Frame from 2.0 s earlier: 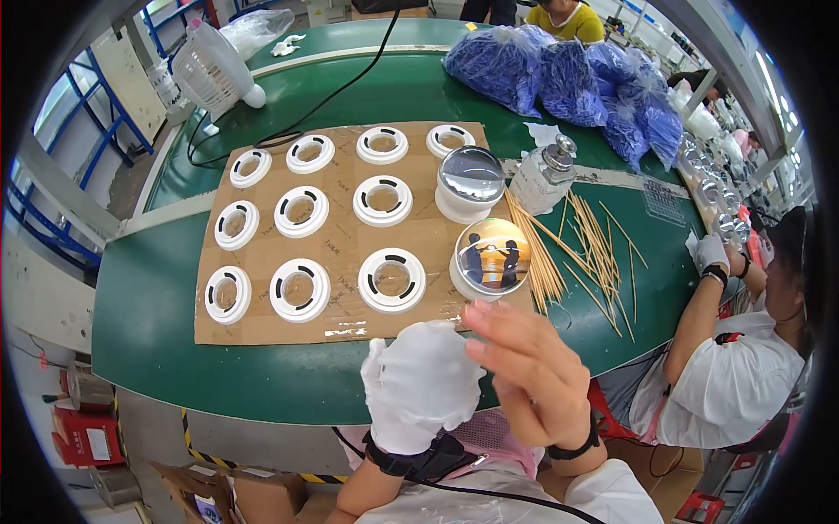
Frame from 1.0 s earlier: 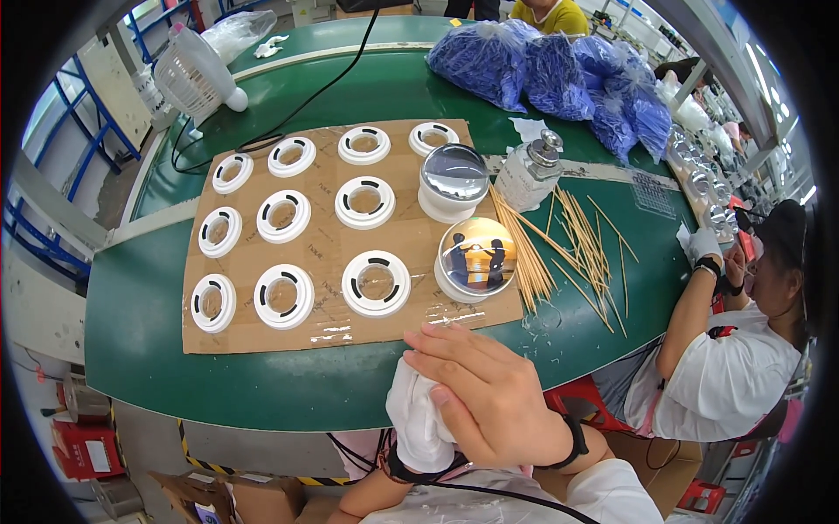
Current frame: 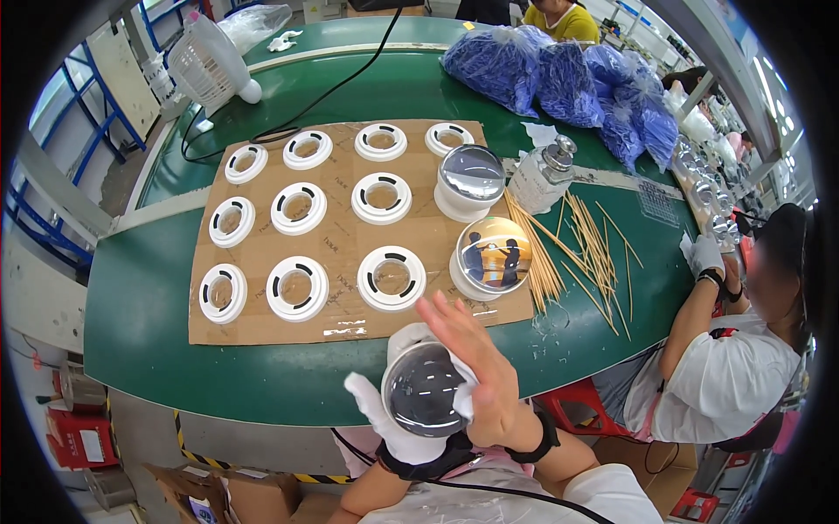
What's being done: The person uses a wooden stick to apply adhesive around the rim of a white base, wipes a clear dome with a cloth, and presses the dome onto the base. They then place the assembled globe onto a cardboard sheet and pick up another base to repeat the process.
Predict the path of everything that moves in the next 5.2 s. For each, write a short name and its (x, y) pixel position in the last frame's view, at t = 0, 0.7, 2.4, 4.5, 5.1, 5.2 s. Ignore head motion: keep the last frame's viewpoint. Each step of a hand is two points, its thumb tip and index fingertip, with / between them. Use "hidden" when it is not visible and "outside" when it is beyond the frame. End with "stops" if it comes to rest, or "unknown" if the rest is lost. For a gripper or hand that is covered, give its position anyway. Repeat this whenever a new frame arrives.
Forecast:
white wiping cloth: (463, 386) (454, 424) hidden (413, 352) (515, 336) (553, 353)
left hand: (338, 376)/(416, 326) (403, 390)/(446, 353) (382, 378)/(410, 348) (386, 392)/(420, 358) (339, 363)/(478, 347) (354, 340)/(461, 325)
right hand: (471, 381)/(426, 321) (445, 392)/(416, 371) (416, 369)/(388, 341) (422, 423)/(396, 371) (543, 325)/(500, 303) (595, 344)/(561, 316)

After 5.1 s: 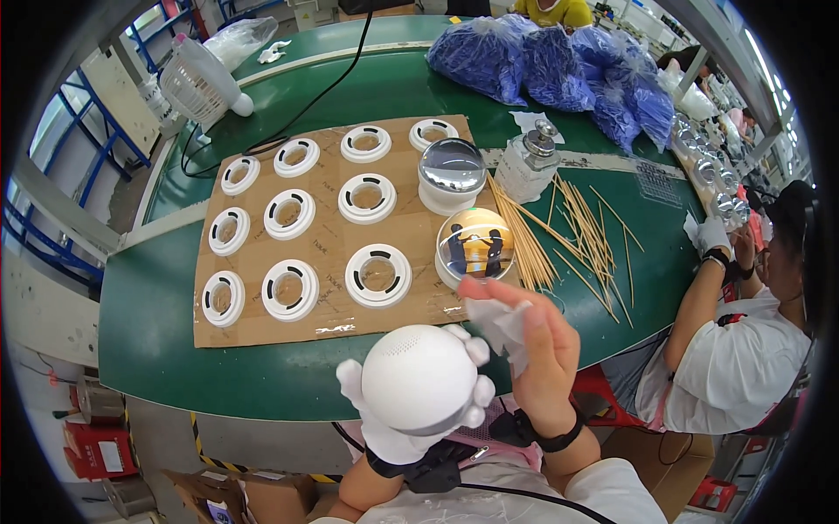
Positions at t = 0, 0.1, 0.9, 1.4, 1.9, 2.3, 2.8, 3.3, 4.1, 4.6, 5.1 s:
clear globe with white base: (419, 380) (413, 366) (295, 306) (364, 254) (320, 270) (332, 273) (339, 298) (336, 299) (423, 370) (426, 391) (441, 394)
white wiping cloth: (499, 327) (538, 343) hidden hidden hidden (580, 262) (571, 268) stops
left hand: (321, 358)/(455, 339) (336, 336)/(439, 318) (337, 344)/(284, 233) (397, 298)/(375, 219) (209, 273)/(356, 215) (248, 281)/(351, 224) (261, 292)/(365, 252) (266, 296)/(350, 252) (465, 431)/(418, 316) (468, 414)/(418, 347) (463, 403)/(431, 352)
right hand: (521, 315)/(477, 293) (577, 333)/(537, 305) unknown

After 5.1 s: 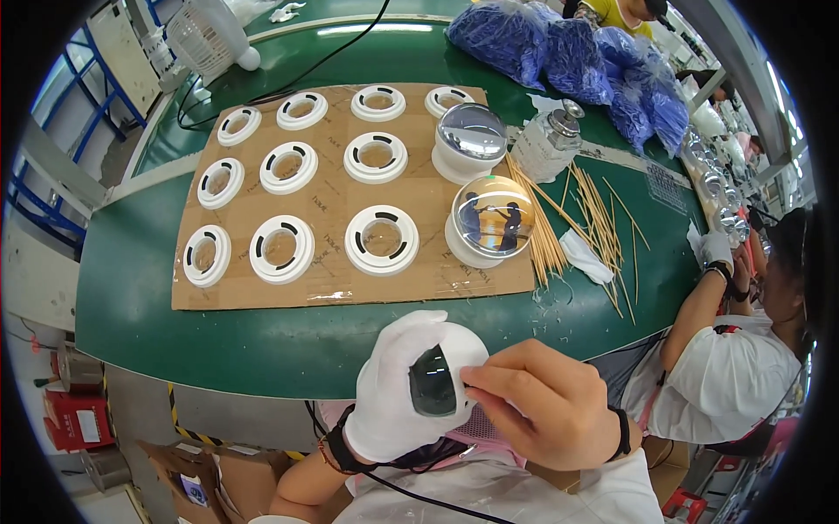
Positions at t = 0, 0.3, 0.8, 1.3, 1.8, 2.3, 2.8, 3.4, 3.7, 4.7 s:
clear globe with white base: (446, 375) (449, 373) (449, 370) (451, 373) (458, 383) (460, 394) (459, 399) (463, 409) (465, 410) (390, 227)
left hand: (466, 386)/(442, 327) (471, 381)/(447, 325) (473, 383)/(445, 324) (479, 391)/(451, 327) (477, 404)/(471, 341) (471, 412)/(477, 351) (473, 414)/(479, 357) (467, 419)/(485, 379) (462, 423)/(487, 384) (399, 244)/(413, 192)
right hand: (480, 396)/(469, 379) (495, 393)/(474, 375) (494, 394)/(480, 385) (496, 395)/(475, 325) (498, 405)/(471, 346) (500, 411)/(473, 358) (498, 418)/(478, 364) (505, 427)/(481, 367) (503, 429)/(477, 364) (563, 321)/(560, 320)

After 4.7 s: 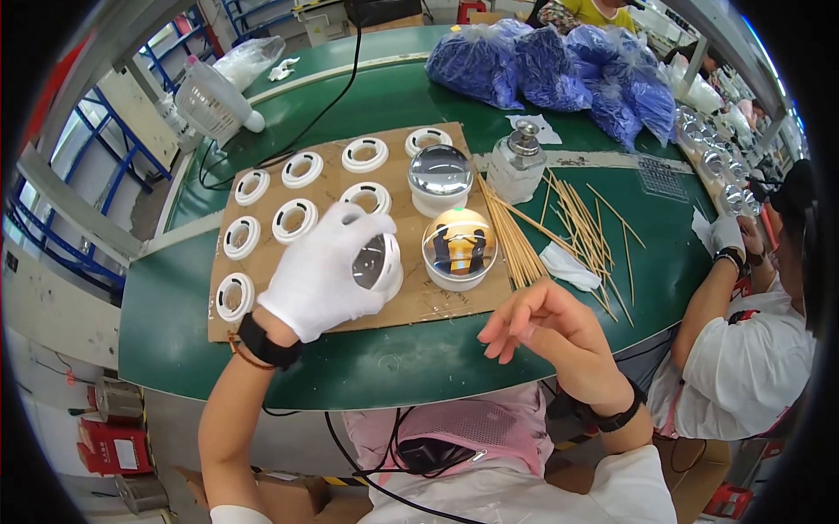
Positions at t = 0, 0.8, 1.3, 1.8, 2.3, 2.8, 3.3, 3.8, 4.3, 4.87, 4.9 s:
picture globe with white base: (459, 249) (465, 249) (454, 254) (439, 376) (437, 388) (431, 383) (438, 377) (442, 377) stops
thin wooden stick: hidden hidden hidden hidden hidden hidden (592, 225) (573, 374) (500, 424) (510, 426) (510, 426)
left hand: (383, 279)/(387, 235) (459, 297)/(479, 236) (469, 265)/(486, 231) (457, 402)/(482, 347) (459, 417)/(458, 364) (462, 412)/(426, 342) (468, 406)/(428, 337) (478, 398)/(435, 330) (473, 410)/(443, 341) stops
right hand: (524, 332)/(518, 332) (592, 316)/(586, 332) (651, 301)/(643, 299) (608, 304)/(613, 293) (593, 260)/(593, 252) (579, 246)/(582, 240) (611, 256)/(608, 248) (511, 377)/(524, 365) (471, 414)/(488, 408) (473, 409)/(495, 409) (473, 410)/(495, 409)

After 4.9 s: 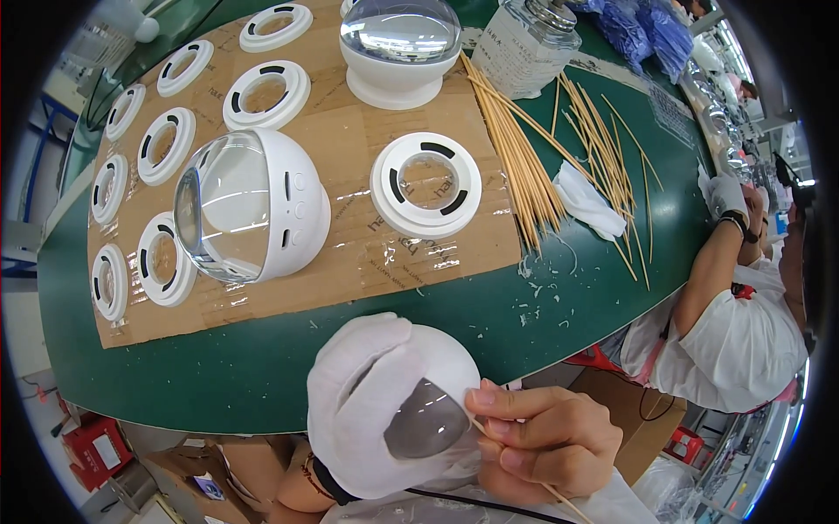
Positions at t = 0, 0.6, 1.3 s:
thin wooden stick: (527, 468) (505, 470) (507, 476)
left hand: (464, 419)/(423, 353) (468, 431)/(450, 376) (469, 434)/(405, 351)
right hand: (465, 432)/(508, 450) (476, 431)/(518, 462) (475, 444)/(517, 472)

